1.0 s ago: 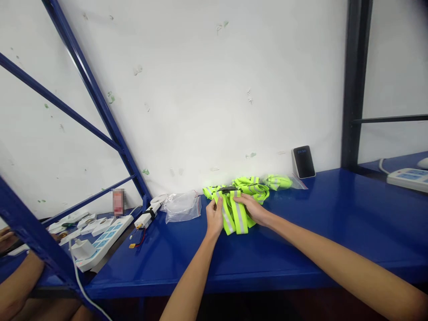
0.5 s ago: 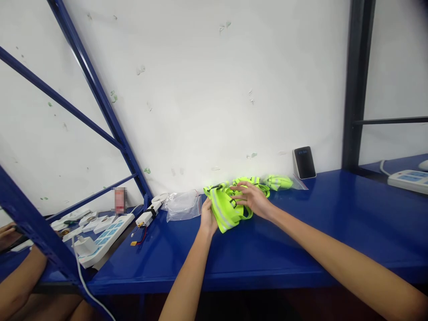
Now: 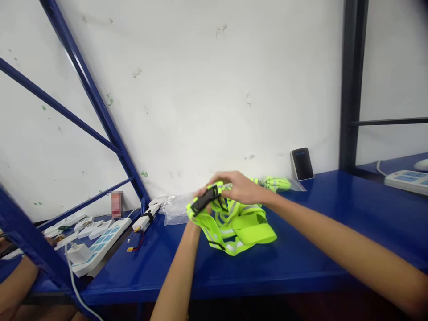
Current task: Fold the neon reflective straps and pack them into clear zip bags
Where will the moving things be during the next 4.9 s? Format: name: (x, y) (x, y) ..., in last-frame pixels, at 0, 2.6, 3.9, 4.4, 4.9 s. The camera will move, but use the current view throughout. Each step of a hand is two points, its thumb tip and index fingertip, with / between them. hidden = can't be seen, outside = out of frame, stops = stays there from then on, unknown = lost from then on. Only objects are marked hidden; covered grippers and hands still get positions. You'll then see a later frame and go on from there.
neon reflective strap vest: (231, 221) (239, 256) (239, 237) (236, 234) (231, 220)
left hand: (193, 186)/(210, 188) (222, 199)/(218, 193) (224, 198)/(229, 193) (225, 200)/(230, 197) (227, 205)/(221, 193)
right hand: (221, 193)/(209, 188) (231, 209)/(232, 192) (236, 201)/(235, 191) (239, 199)/(235, 195) (236, 201)/(236, 190)

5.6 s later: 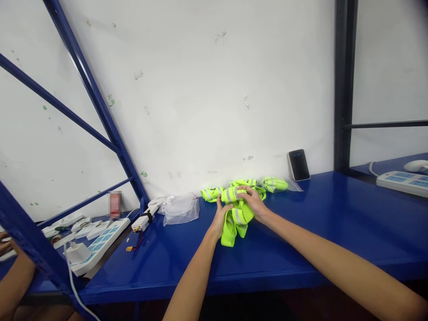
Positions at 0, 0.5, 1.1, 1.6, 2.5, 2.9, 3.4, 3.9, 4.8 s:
neon reflective strap vest: (236, 212) (242, 205) (238, 215) (240, 206) (234, 214) (221, 220) (218, 234) (209, 200) (234, 192)
left hand: (233, 205)/(224, 194) (243, 224)/(238, 199) (238, 212)/(239, 202) (239, 211)/(229, 193) (230, 268)/(240, 253) (198, 216)/(205, 214) (204, 201)/(205, 208) (202, 193)/(209, 191) (202, 198)/(201, 191)
right hand: (239, 194)/(240, 190) (249, 188)/(251, 172) (237, 201)/(236, 184) (243, 195)/(242, 184) (240, 197)/(237, 184) (233, 223)/(221, 211) (227, 248)/(209, 216) (222, 207)/(206, 192) (242, 200)/(234, 183)

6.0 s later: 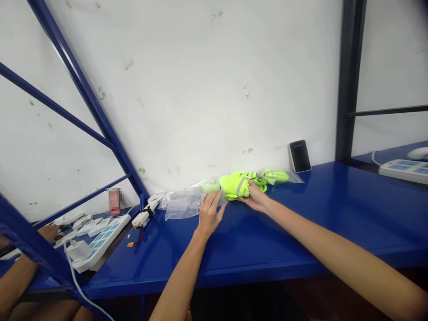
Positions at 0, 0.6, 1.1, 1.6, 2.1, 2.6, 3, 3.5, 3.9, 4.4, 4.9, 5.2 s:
neon reflective strap vest: (235, 185) (239, 182) (233, 188) (232, 192) (230, 198) (227, 204) (231, 203) (231, 206) (230, 207) (229, 213) (216, 214) (220, 216)
clear zip bag: (204, 193) (210, 194) (207, 201) (207, 202) (205, 210) (200, 212) (205, 213) (206, 209) (206, 207) (210, 207) (218, 212) (222, 218)
left hand: (224, 205)/(224, 192) (222, 204)/(220, 191) (222, 201)/(214, 190) (222, 203)/(211, 186) (233, 213)/(219, 188) (226, 214)/(220, 193) (233, 213)/(226, 191) (238, 218)/(226, 189) (238, 217)/(233, 192) (237, 221)/(231, 197) (253, 226)/(250, 207) (227, 211)/(227, 195)
right hand: (239, 187)/(235, 177) (242, 182)/(237, 175) (236, 189)/(234, 179) (237, 194)/(236, 183) (241, 200)/(230, 188) (237, 201)/(225, 194) (231, 195)/(231, 193) (232, 200)/(229, 199) (229, 198)/(226, 188) (225, 206)/(218, 192) unknown

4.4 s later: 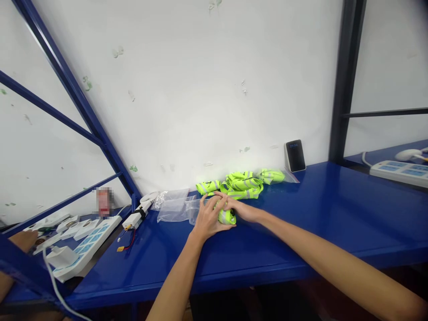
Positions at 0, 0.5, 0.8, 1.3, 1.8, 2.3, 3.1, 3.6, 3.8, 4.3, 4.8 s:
neon reflective strap vest: (225, 215) (211, 216) (216, 218) (221, 214) (213, 227) (220, 247) (227, 235) (228, 237) (227, 237) (227, 236) (229, 239)
clear zip bag: (206, 212) (214, 215) (219, 219) (225, 216) (217, 227) (221, 246) (226, 235) (224, 237) (224, 238) (224, 236) (225, 239)
left hand: (233, 223)/(228, 198) (249, 228)/(247, 208) (223, 213)/(223, 196) (224, 210)/(224, 198) (224, 200)/(221, 204) (229, 209)/(228, 217) (221, 202)/(221, 208) (222, 203)/(221, 209) (222, 203)/(221, 209) (224, 204)/(222, 208) (226, 207)/(225, 208)

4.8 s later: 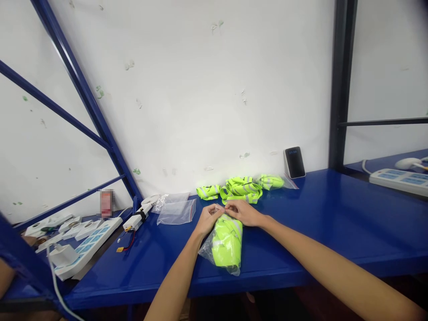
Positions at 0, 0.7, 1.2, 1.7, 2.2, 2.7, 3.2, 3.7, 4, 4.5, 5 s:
neon reflective strap vest: (227, 243) (230, 246) (230, 240) (234, 239) (233, 242) (236, 243) (243, 246) (242, 248) (243, 245) (244, 244) (241, 240)
clear zip bag: (223, 243) (228, 246) (228, 240) (232, 241) (232, 243) (235, 245) (241, 249) (241, 251) (242, 247) (243, 246) (240, 241)
left hand: (225, 210)/(224, 212) (224, 216)/(224, 218) (220, 213)/(221, 216) (222, 215)/(224, 218) (223, 216)/(224, 219) (225, 216)/(226, 220) (231, 219)/(230, 224) (233, 220)/(225, 228) (229, 218)/(225, 223) (230, 216)/(227, 221) (226, 212)/(224, 217)
right hand: (226, 211)/(227, 215) (225, 217)/(227, 221) (232, 211)/(234, 216) (228, 213)/(228, 217) (228, 214)/(229, 217) (228, 213)/(228, 217) (230, 219)/(233, 222) (232, 221)/(235, 222) (233, 215)/(236, 219) (231, 215)/(232, 218) (231, 212)/(232, 215)

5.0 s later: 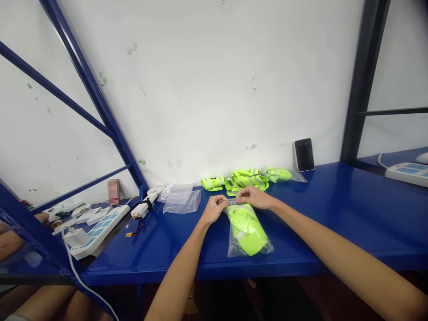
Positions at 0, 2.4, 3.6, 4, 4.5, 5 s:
neon reflective strap vest: (247, 229) (286, 188) stops
clear zip bag: (246, 230) (290, 186) stops
neon reflective strap vest: (247, 183) (226, 196) (223, 212) (223, 209) (229, 231) (238, 243)
left hand: (231, 202)/(229, 207) (254, 274)/(264, 245) (214, 185)/(217, 186) (200, 181)/(200, 179) (214, 185)/(224, 188) (228, 202)/(229, 192)
right hand: (237, 202)/(238, 206) (235, 195)/(232, 188) (232, 201)/(224, 196) (236, 203)/(229, 179) (232, 195)/(229, 186) (238, 181)/(234, 186)

